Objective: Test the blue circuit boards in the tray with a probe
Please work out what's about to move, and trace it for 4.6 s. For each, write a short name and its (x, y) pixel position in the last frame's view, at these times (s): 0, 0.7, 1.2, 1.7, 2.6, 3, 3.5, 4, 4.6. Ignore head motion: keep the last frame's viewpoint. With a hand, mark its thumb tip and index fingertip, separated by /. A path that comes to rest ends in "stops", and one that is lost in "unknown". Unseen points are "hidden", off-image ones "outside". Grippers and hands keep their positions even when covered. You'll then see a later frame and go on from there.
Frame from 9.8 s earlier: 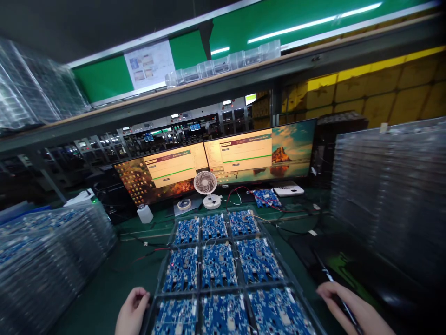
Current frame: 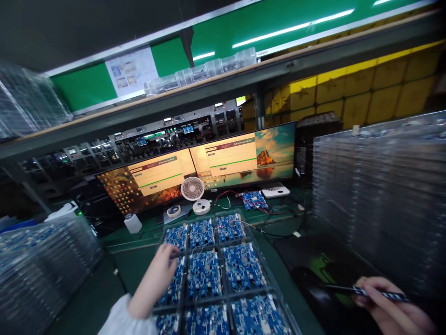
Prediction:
yellow-tipped probe cable: (251, 226) (251, 226) (244, 225) (253, 225) (258, 248) (259, 252) (252, 251) stops
red and black power lead: (222, 195) (221, 193) (230, 200) (230, 200) (230, 200) (230, 200) (230, 200) (221, 225) (218, 226)
left hand: (174, 257)/(179, 253) (217, 215)/(216, 207) (229, 222)/(232, 221) (238, 233)/(240, 233) (245, 263)/(248, 262) (246, 266)/(251, 264) (221, 255)/(226, 246) (221, 247)/(224, 246) (222, 245)/(223, 244)

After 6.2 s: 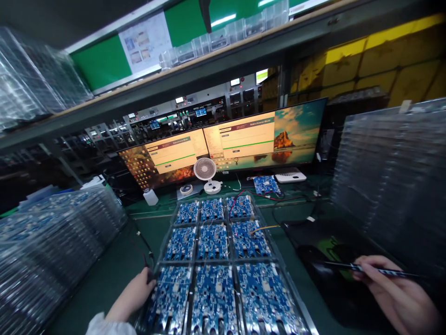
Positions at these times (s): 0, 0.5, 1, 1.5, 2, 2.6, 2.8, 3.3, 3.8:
black marker pen: (368, 270) (307, 284) (276, 268) (266, 266) stops
red and black power lead: (148, 263) (154, 242) (165, 234) (173, 224) (174, 221) (176, 222) (174, 223) (162, 224) (162, 224)
left hand: (153, 279)/(153, 276) (162, 251)/(164, 256) (189, 245)/(190, 247) (198, 236)/(199, 233) (198, 237)/(200, 233) (199, 239)/(202, 239) (199, 236)/(203, 236) (187, 226)/(189, 222) (187, 225)/(189, 222)
right hand: (364, 264)/(361, 267) (286, 282)/(285, 271) (268, 277)/(269, 273) (258, 273)/(258, 270) stops

